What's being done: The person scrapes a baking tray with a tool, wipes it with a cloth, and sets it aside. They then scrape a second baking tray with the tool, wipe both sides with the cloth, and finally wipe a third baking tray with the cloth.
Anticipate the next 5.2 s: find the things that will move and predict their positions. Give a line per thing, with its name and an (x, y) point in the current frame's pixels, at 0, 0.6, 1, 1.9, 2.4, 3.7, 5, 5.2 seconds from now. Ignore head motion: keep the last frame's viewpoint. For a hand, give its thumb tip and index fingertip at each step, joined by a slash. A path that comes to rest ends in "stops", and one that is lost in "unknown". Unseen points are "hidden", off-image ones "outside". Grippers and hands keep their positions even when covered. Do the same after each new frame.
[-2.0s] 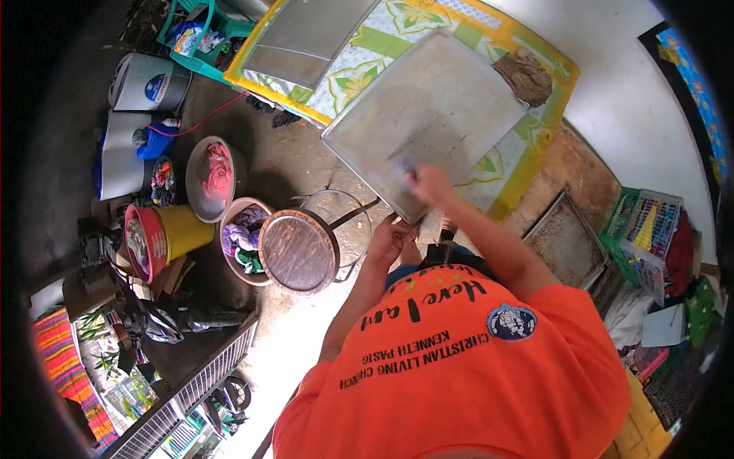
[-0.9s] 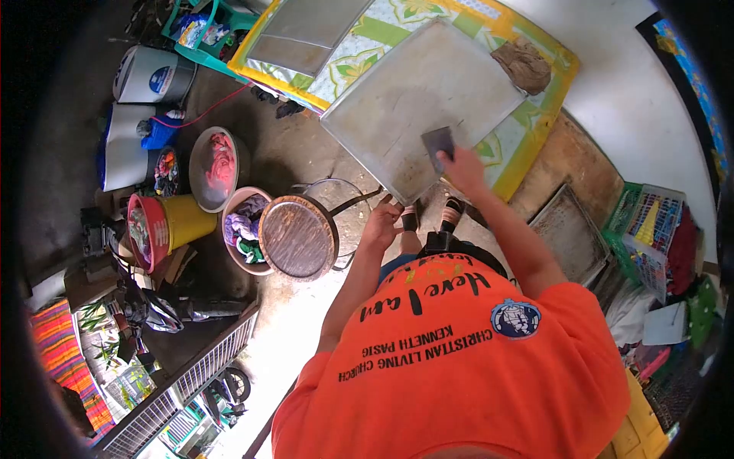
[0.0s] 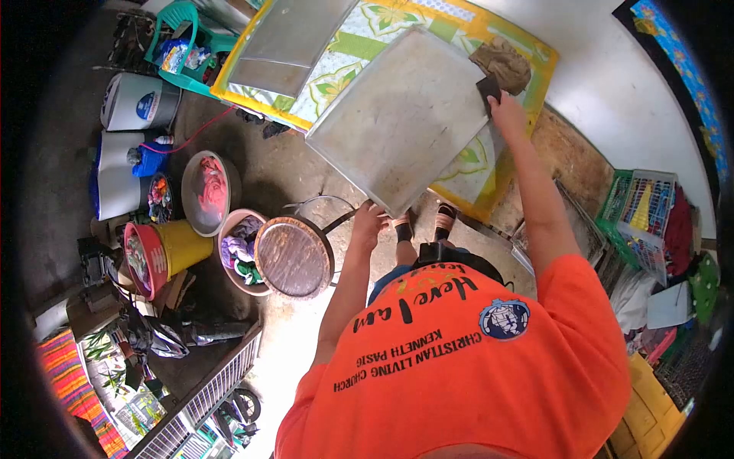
flat metal scraper: (489, 91) (475, 98) (486, 92) (409, 73) (370, 98) (410, 33) (349, 102) (345, 102)
left hand: (384, 206)/(380, 198) (383, 205)/(380, 197) (378, 202)/(373, 195) (382, 204)/(365, 188) stops
right hand: (482, 104)/(486, 106) (471, 112)/(479, 115) (482, 108)/(485, 109) (416, 89)/(421, 90) (370, 94)/(379, 97) (409, 52)/(411, 53) (347, 111)/(355, 111) (348, 112)/(359, 110)

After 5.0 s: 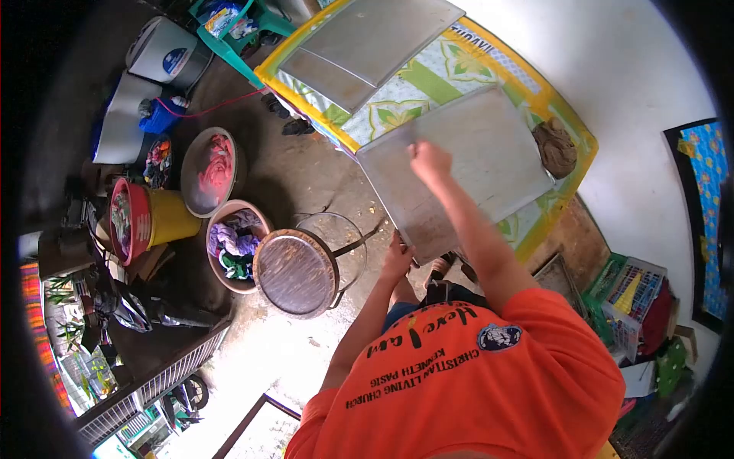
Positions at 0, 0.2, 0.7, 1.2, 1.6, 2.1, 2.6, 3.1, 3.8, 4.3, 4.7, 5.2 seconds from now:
metal baking tray: (455, 171) (454, 172) (457, 173) (455, 174) (465, 171) (468, 182) (472, 180) (475, 177) (457, 182) (448, 177) stops
flat metal scraper: (413, 142) (408, 141) (387, 159) (423, 175) (403, 209) (434, 217) (469, 214) (425, 226) (493, 161) (509, 128) (509, 111) (524, 95)
left hand: (412, 250)/(397, 226) (413, 249)/(399, 227) (409, 245)/(396, 224) (407, 259)/(403, 239) (405, 263)/(400, 242) (402, 263)/(403, 252) (416, 264)/(417, 249) (419, 263)/(407, 243) (395, 250)/(374, 227) stops
right hand: (409, 151)/(415, 153) (408, 153)/(418, 153) (386, 167)/(397, 167) (418, 189)/(428, 190) (415, 214)/(428, 214) (452, 224)/(463, 223) (466, 227)/(472, 225) (434, 237)/(444, 234) (504, 170)/(512, 173) (508, 133)/(515, 141) (502, 114)/(509, 119) (519, 95)/(525, 103)

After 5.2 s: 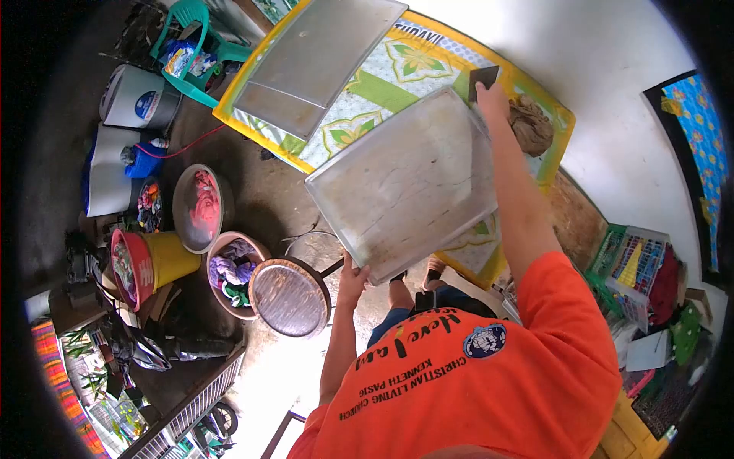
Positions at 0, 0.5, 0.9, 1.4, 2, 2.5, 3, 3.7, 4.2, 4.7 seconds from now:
metal baking tray: (405, 185) (409, 186) (427, 188) (431, 190) (427, 193) (428, 192) (438, 196) (437, 196) (434, 201) (427, 192)
flat metal scraper: (483, 81) (463, 68) stops
brown cloth: (530, 125) (516, 129) (443, 126) (335, 195) (479, 111) (516, 185) (360, 292) (368, 273) (370, 211) (478, 144)
left hand: (368, 269)/(345, 249) (365, 268)/(346, 247) (380, 261)/(361, 237) (376, 252)/(367, 239) (367, 231)/(366, 238) (366, 231)/(365, 240) (367, 232)/(368, 234) (332, 257)/(354, 249) (393, 277)/(371, 251) (381, 288)/(370, 261)
right hand: (475, 83)/(484, 90) (522, 125)/(531, 113) (428, 134)/(437, 116) (334, 204)/(322, 192) (482, 121)/(480, 106) (520, 200)/(522, 186) (369, 297)/(362, 291) (369, 253)/(366, 244) (370, 209)/(361, 198) (475, 140)/(488, 129)

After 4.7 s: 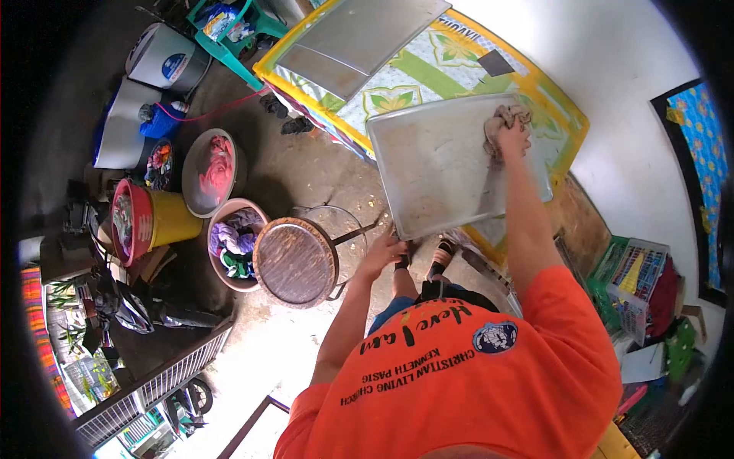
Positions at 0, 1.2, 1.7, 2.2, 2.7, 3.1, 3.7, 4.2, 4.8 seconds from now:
brown cloth: (505, 126) (502, 101) (526, 200) (406, 208) (523, 168) (379, 231) (391, 174) (398, 115) (527, 107)
left hand: (402, 247)/(393, 221) (385, 200)/(383, 210) (385, 200)/(382, 210) (382, 188)/(393, 181) (387, 222)/(392, 221) (352, 221)/(377, 218) (364, 210)/(386, 214) (401, 207)/(391, 203) (399, 206)/(386, 208)
right hand: (503, 122)/(514, 115) (508, 110)/(504, 96) (527, 206)/(529, 202) (410, 199)/(404, 189) (523, 155)/(536, 150) (385, 215)/(375, 202) (400, 199)/(391, 188) (397, 139)/(385, 127) (516, 108)/(514, 104)

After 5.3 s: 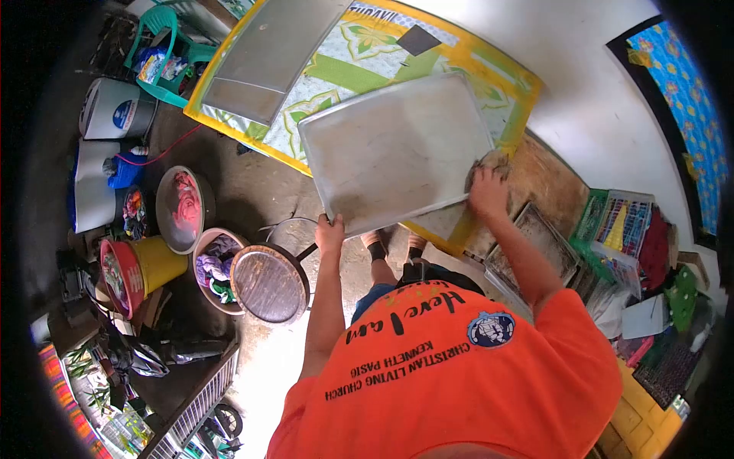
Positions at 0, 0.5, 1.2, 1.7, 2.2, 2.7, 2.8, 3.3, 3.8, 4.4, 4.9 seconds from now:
metal baking tray: (398, 153) (399, 154) (399, 154) (399, 154) (400, 154) (410, 138) (418, 126) (388, 92) (353, 94) (368, 89) (354, 89)
brown cloth: (486, 171) (379, 173) (311, 152) (355, 214) (521, 154) (577, 168) (571, 165) (387, 81) (437, 74) (320, 210) (348, 82)
left hand: (340, 215)/(330, 219) (311, 223)/(317, 225) (303, 226)/(332, 224) (305, 223)/(331, 221) (366, 243)/(348, 213) (350, 221)/(363, 203) (328, 207)/(339, 191) (332, 115)/(304, 131) (303, 84)/(281, 105) (306, 85)/(281, 104) (299, 76)/(284, 89)
right hand: (477, 182)/(479, 174) (378, 164)/(380, 155) (309, 159)/(307, 145) (372, 232)/(368, 224) (530, 151)/(535, 140) (588, 169)/(607, 161) (579, 168)/(601, 159) (334, 117)/(356, 76) (459, 68)/(458, 62) (318, 192)/(316, 186) (308, 115)/(337, 93)

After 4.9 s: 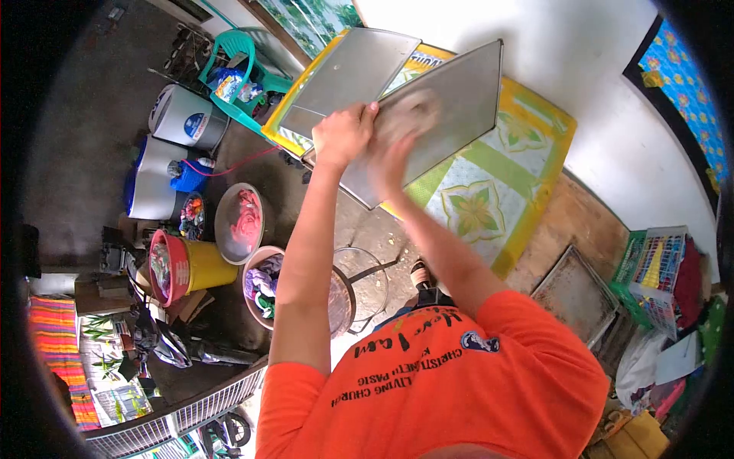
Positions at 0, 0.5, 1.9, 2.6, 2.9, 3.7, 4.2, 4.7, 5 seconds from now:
metal baking tray: (415, 126) (412, 126) (411, 124) (406, 158) (405, 133) (397, 96) (397, 141) stops
brown cloth: (411, 117) (467, 87) (367, 236) (493, 76) (497, 100) (403, 229) (469, 144) (471, 90) (462, 151)
left hand: (376, 106)/(362, 115) (375, 109)/(361, 120) (367, 104)/(352, 117) (363, 165)/(345, 183) (332, 165)/(318, 181) (329, 114)/(319, 128) (351, 136)/(335, 148) (357, 136)/(340, 150) (353, 131)/(338, 144)
right hand: (378, 140)/(402, 126) (446, 95)/(467, 79) (371, 217)/(366, 221) (499, 70)/(502, 55) (510, 82)/(510, 77) (400, 210)/(398, 210) (477, 130)/(485, 113) (477, 81)/(485, 69) (471, 132)/(476, 131)

